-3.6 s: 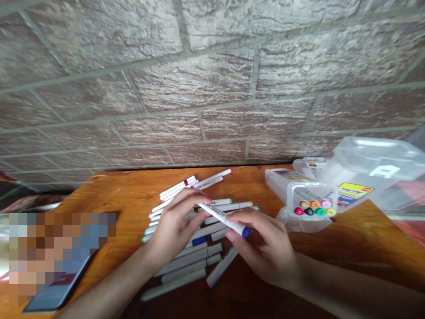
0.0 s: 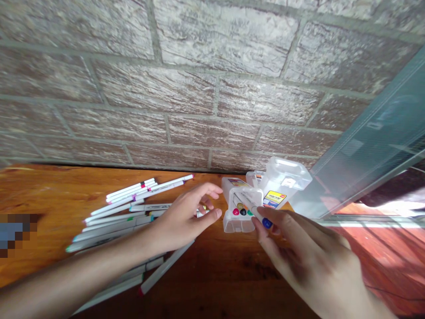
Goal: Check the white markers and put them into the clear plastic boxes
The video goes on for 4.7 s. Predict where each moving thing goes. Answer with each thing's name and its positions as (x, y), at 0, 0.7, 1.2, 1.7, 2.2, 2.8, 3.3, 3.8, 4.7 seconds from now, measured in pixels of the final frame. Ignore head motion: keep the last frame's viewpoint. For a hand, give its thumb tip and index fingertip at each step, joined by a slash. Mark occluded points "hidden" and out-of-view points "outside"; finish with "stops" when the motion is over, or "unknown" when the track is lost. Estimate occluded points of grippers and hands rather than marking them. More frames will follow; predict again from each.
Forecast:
white marker with blue cap: (255, 213) (247, 206) (245, 202) (244, 202) (243, 199) (243, 199) (243, 199) (243, 199) (256, 211)
clear plastic marker box with hinged lid: (240, 202) (240, 202) (240, 202) (240, 202) (240, 202) (240, 202) (240, 202) (242, 203) (249, 210)
left hand: (221, 210)/(223, 197) (218, 211)/(222, 197) (218, 210)/(221, 197) (219, 211)/(221, 198) (218, 210)/(220, 198) (219, 215)/(221, 203) (219, 203)/(226, 186) (231, 206)/(249, 185) (229, 210)/(251, 194)
right hand: (264, 224)/(260, 218) (252, 211)/(248, 209) (246, 206)/(245, 203) (243, 203)/(245, 204) (245, 205)/(243, 201) (267, 201)/(265, 204) (274, 228)/(271, 233) (253, 229)/(253, 233) (282, 235)/(276, 247)

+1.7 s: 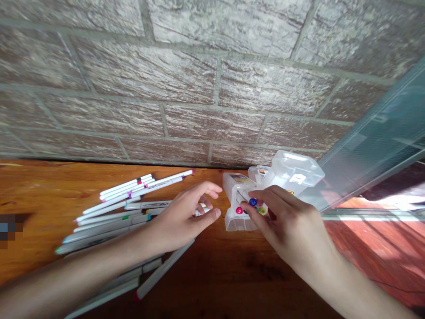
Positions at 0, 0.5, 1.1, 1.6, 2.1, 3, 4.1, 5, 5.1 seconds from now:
white marker with blue cap: (249, 199) (247, 197) (247, 197) (247, 197) (247, 197) (261, 209) (269, 217) hidden hidden
clear plastic marker box with hinged lid: (239, 198) (239, 198) (239, 198) (239, 198) (244, 200) (250, 207) (248, 212) (259, 226) (259, 226)
left hand: (221, 209)/(223, 196) (220, 209)/(223, 195) (221, 214)/(223, 201) (221, 200)/(229, 182) (233, 203)/(253, 181) (231, 207)/(255, 191) (233, 216)/(246, 194) (242, 229)/(255, 209) (241, 229)/(255, 208)
right hand: (248, 201)/(249, 202) (250, 203)/(247, 199) (276, 199)/(274, 203) (282, 228)/(278, 233) (257, 228)/(257, 231) (290, 235)/(283, 247) (318, 232)/(301, 244) (308, 228)/(280, 231) (309, 228)/(281, 234)

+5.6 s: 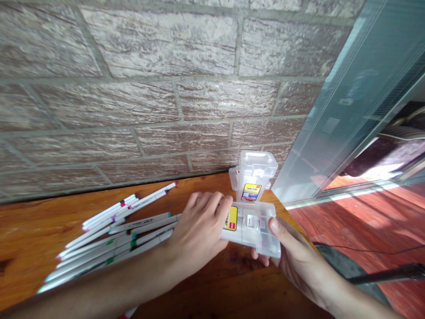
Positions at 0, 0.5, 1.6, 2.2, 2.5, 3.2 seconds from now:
clear plastic marker box with hinged lid: (234, 223) (237, 226) (233, 229) (237, 233) (238, 237) (236, 234)
right hand: (266, 216)/(251, 224) (265, 214)/(251, 220) (263, 225)/(250, 220) (297, 224)/(261, 234) (301, 224)/(255, 218) (264, 228)/(251, 221)

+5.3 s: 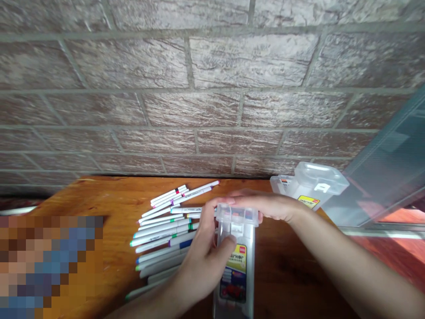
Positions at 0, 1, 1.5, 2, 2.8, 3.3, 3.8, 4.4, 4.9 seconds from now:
clear plastic marker box with hinged lid: hidden (229, 264) (233, 264) (241, 270) (227, 270) (224, 266) (226, 271) (226, 274) (225, 274)

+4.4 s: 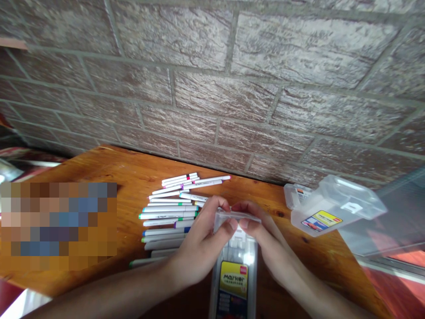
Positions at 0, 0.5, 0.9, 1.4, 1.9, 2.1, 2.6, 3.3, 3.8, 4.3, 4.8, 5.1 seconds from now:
left hand: (237, 216)/(231, 217) (232, 220)/(230, 217) (236, 220)/(232, 218) (234, 220)/(230, 218) (231, 220)/(233, 219) (233, 221)/(233, 220) (233, 222)/(231, 220) (229, 222)/(233, 219) (230, 221)/(232, 218) (232, 218)/(232, 218) (238, 225)/(236, 216) (236, 229)/(235, 216)
right hand: (237, 216)/(233, 215) (236, 219)/(233, 215) (238, 219)/(233, 214) (237, 222)/(234, 216) (232, 223)/(233, 217) (237, 221)/(233, 216) (239, 229)/(235, 217) (234, 228)/(234, 217) (242, 232)/(236, 217) (239, 228)/(236, 217) (238, 227)/(238, 215) (241, 230)/(239, 214)

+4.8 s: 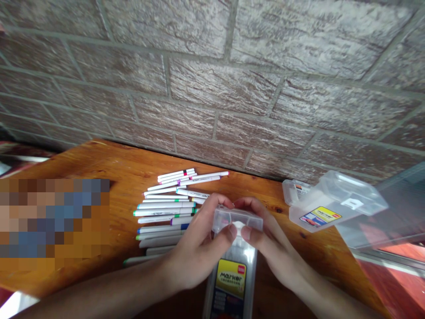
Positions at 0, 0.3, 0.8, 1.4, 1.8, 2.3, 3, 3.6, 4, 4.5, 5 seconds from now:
left hand: (237, 223)/(234, 213) (235, 227)/(234, 213) (231, 226)/(235, 213) (230, 226)/(234, 212) (231, 226)/(235, 213) (231, 225)/(236, 214) (229, 220)/(235, 213) (228, 217)/(234, 212) (238, 225)/(235, 213) (231, 214)/(233, 219) (237, 223)/(234, 217)
right hand: (237, 224)/(237, 212) (240, 228)/(238, 211) (233, 227)/(236, 211) (242, 233)/(237, 210) (238, 234)/(237, 211) (230, 222)/(234, 211) (227, 227)/(234, 211) (226, 232)/(233, 210) (238, 237)/(234, 209) (232, 218)/(231, 210) (237, 231)/(235, 207)

